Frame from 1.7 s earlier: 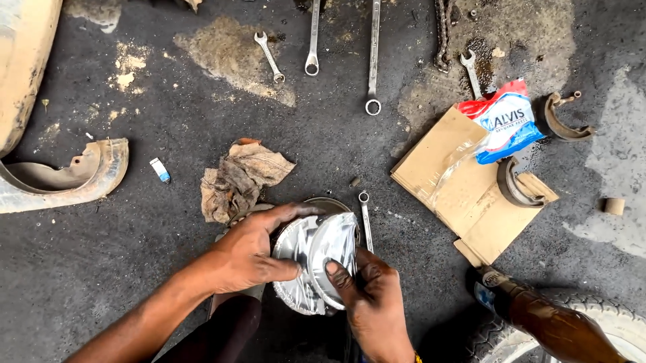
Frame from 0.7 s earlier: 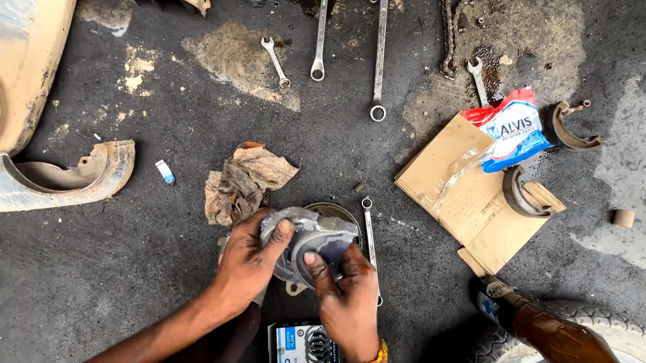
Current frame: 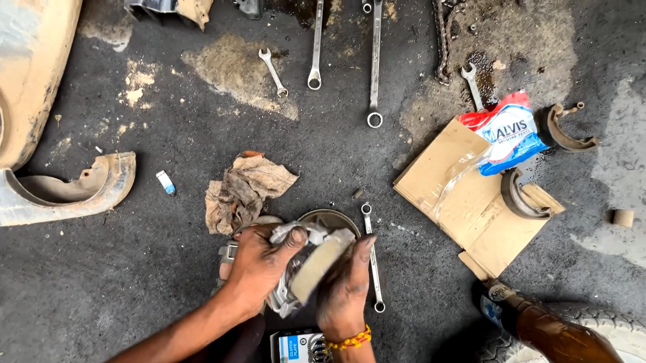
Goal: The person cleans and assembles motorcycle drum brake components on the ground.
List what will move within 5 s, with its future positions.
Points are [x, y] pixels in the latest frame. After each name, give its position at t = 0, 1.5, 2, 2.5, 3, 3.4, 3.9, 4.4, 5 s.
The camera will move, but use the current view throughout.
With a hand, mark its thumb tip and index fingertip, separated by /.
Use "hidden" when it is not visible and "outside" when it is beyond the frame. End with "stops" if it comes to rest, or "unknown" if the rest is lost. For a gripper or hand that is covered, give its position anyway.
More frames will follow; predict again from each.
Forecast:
new silver brake shoe: [286, 272] [249, 236] [261, 254] [263, 237] [291, 191] [311, 186] [319, 204] [297, 188] [290, 189]
new silver brake shoe: [321, 264] [379, 230] [376, 241] stops
clear plastic wrapper: [305, 257] [295, 244] [282, 244] [351, 317] [363, 358] stops
round dark brake backing plate: [330, 222] [330, 222] [330, 222] [330, 222] [308, 245] [305, 267] [310, 280] stops
left hand: [304, 233]/[301, 245] [263, 219]/[245, 205] [269, 229]/[276, 238] [257, 218]/[273, 224] [291, 208]/[280, 202] [314, 208]/[301, 199] [316, 228]/[307, 212] [319, 217]/[305, 212] [321, 214]/[308, 212]
right hand: [354, 240]/[332, 225] [336, 246]/[353, 227] [290, 265]/[299, 265] [366, 307]/[390, 300] [310, 265]/[327, 242] [329, 295]/[326, 283] [322, 265]/[333, 260] [350, 192]/[365, 185] [357, 198]/[365, 187]

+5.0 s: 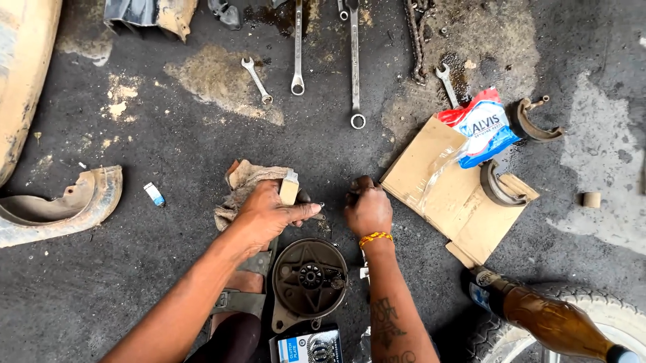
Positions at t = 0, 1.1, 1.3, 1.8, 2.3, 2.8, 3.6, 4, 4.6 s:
new silver brake shoe: [289, 190] [279, 203] [290, 245] [299, 261] [294, 245] [290, 243] [293, 245] [290, 241] [281, 246]
small brake return spring: [351, 196] [367, 225] [345, 232] [327, 230] [318, 244] [309, 259] [310, 262] [309, 259] hidden
left hand: [319, 211]/[306, 211] [292, 186]/[275, 176] [307, 193]/[310, 203] [314, 206]/[320, 237] [315, 211]/[305, 212] [305, 201]/[312, 211] [306, 201]/[317, 214] [300, 197]/[310, 210] [303, 221]/[283, 215]
right hand: [349, 197]/[356, 186] [372, 231]/[361, 229] [343, 242]/[344, 231] [331, 236]/[331, 231] [349, 234]/[352, 228] [314, 260]/[315, 248] [317, 274]/[328, 261] [313, 272]/[323, 259] [375, 248]/[395, 235]

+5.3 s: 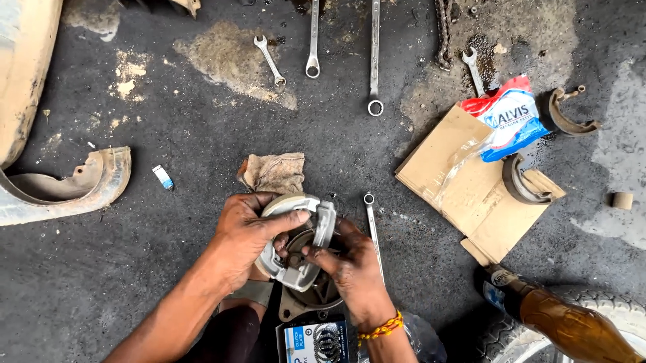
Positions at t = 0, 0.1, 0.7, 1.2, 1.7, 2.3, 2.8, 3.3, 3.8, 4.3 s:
new silver brake shoe: [273, 234] [271, 232] [277, 228] [279, 230] [264, 266] [266, 263] [264, 264] [259, 242] [273, 239] [271, 247]
new silver brake shoe: [320, 242] [319, 244] [320, 243] [322, 260] [335, 273] [332, 266] [330, 263] [320, 212] [318, 190] [322, 202]
left hand: [306, 222]/[305, 214] [306, 215]/[304, 209] [307, 213]/[306, 209] [312, 215]/[313, 211] [304, 219]/[306, 223] [296, 212]/[298, 218] [294, 211]/[298, 218] [261, 197]/[269, 193] [262, 212]/[267, 199] [268, 220]/[271, 207]
right hand: [306, 252]/[313, 222] [301, 250]/[308, 222] [303, 242]/[299, 226] [318, 233]/[315, 223] [318, 232]/[318, 242] [313, 231]/[316, 243] [313, 226]/[312, 238] [285, 237]/[285, 227] [306, 229]/[305, 221] [307, 238]/[300, 226]

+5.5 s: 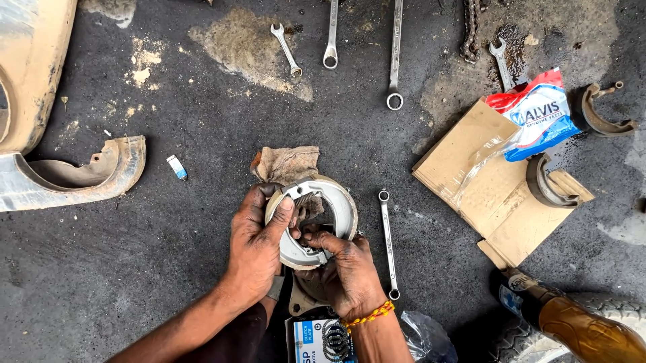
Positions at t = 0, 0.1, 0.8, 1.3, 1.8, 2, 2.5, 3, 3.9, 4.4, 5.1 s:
new silver brake shoe: [284, 244] [283, 244] [277, 244] [281, 237] [313, 203] [315, 215] [301, 227] [293, 237] [309, 226] [304, 220] [267, 195]
new silver brake shoe: [341, 207] [341, 207] [331, 205] [326, 188] [330, 267] [344, 283] [347, 282] [345, 285] [350, 277] [340, 272] [322, 195]
round dark brake backing plate: [311, 285] [311, 285] [311, 285] [311, 285] [311, 285] [311, 285] [311, 285] [311, 285] [311, 285] [311, 285] [338, 260]
small brake return spring: hidden hidden hidden [283, 189] [293, 224] [297, 238] [308, 276] [303, 282] hidden hidden [292, 221]
left hand: [288, 202]/[290, 200] [287, 201]/[289, 201] [277, 200]/[279, 200] [264, 195]/[274, 200] [322, 211]/[309, 167] [329, 212]/[325, 203] [318, 213]/[319, 215] [306, 214]/[315, 221] [318, 209]/[326, 216] [308, 205]/[293, 210] [275, 163]/[275, 178]
right hand: [312, 236]/[320, 225] [310, 236]/[310, 225] [295, 242]/[300, 222] [311, 229]/[322, 215] [327, 242]/[344, 203] [332, 244]/[348, 206] [331, 247]/[348, 216] [324, 245]/[341, 208] [334, 231]/[349, 212] [328, 230]/[345, 214] [366, 245]/[390, 236]

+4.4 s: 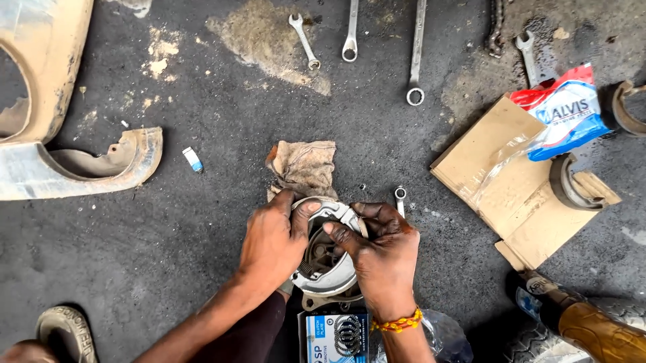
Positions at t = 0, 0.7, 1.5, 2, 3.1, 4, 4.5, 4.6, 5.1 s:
new silver brake shoe: [308, 217] [270, 191] [247, 193] [158, 154] [221, 213] [238, 169] [259, 185] [255, 186] [256, 138]
new silver brake shoe: [343, 270] [326, 192] [305, 190] [220, 144] [268, 205] [298, 156] [314, 173] [311, 173] [304, 164]
round dark brake backing plate: [326, 257] [341, 257] [354, 253] [311, 171] [292, 165] [262, 153] stops
small brake return spring: hidden [296, 218] [275, 216] [195, 175] [244, 231] [271, 188] [295, 198] [289, 199] [284, 179]
left hand: [312, 201]/[297, 206] [278, 159]/[279, 174] [246, 154]/[249, 167] [146, 112]/[162, 122] [214, 180]/[243, 185] [235, 131]/[251, 145] [266, 150]/[271, 148] [266, 144]/[270, 144] [254, 124]/[261, 129]
right hand: [332, 228]/[349, 211] [370, 242]/[395, 233] [384, 252]/[393, 246] [353, 186]/[348, 184] [321, 180]/[326, 180] [312, 139]/[302, 146] [308, 141]/[294, 146] [308, 139]/[293, 146] [317, 130]/[299, 128]

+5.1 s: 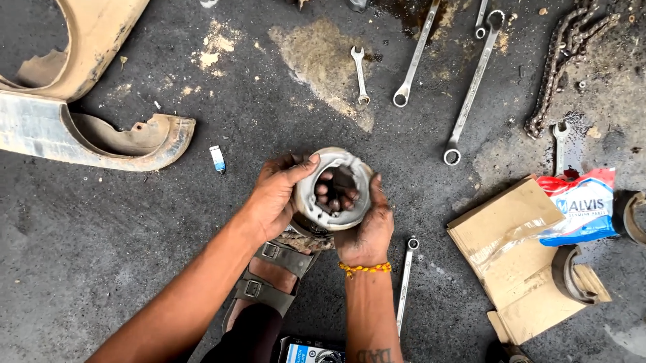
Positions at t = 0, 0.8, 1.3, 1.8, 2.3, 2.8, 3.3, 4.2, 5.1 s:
new silver brake shoe: [315, 171] [354, 207] [357, 205] [341, 208] [347, 206] [348, 199] stops
new silver brake shoe: [353, 207] [300, 203] [313, 205] [313, 208] [309, 203] [306, 202] [302, 195] [306, 195] [297, 194]
round dark brake backing plate: [331, 190] [331, 190] [331, 190] [331, 190] [331, 190] [326, 201] [317, 192] [327, 198] [320, 201]
double-ended ring spanner: [405, 286] [405, 286] [405, 286] [405, 286] [405, 286] [405, 286] [407, 281] [410, 274] [340, 245]
small brake return spring: [329, 217] [331, 183] hidden hidden hidden [329, 177] stops
left hand: [317, 158]/[320, 162] [316, 174]/[320, 178] [331, 159]/[330, 166] [326, 163]/[325, 167] [325, 166]/[324, 166] [325, 166]/[310, 172] [314, 166]/[298, 171] [309, 176]/[276, 174] [273, 174]/[295, 192]
right hand: [375, 178]/[356, 170] [354, 201]/[349, 195] [358, 171]/[353, 166] [349, 166]/[349, 165] [349, 172]/[351, 170] [373, 161]/[386, 167] [376, 68]/[350, 86] [397, 289]/[418, 297] [313, 273]/[298, 292]

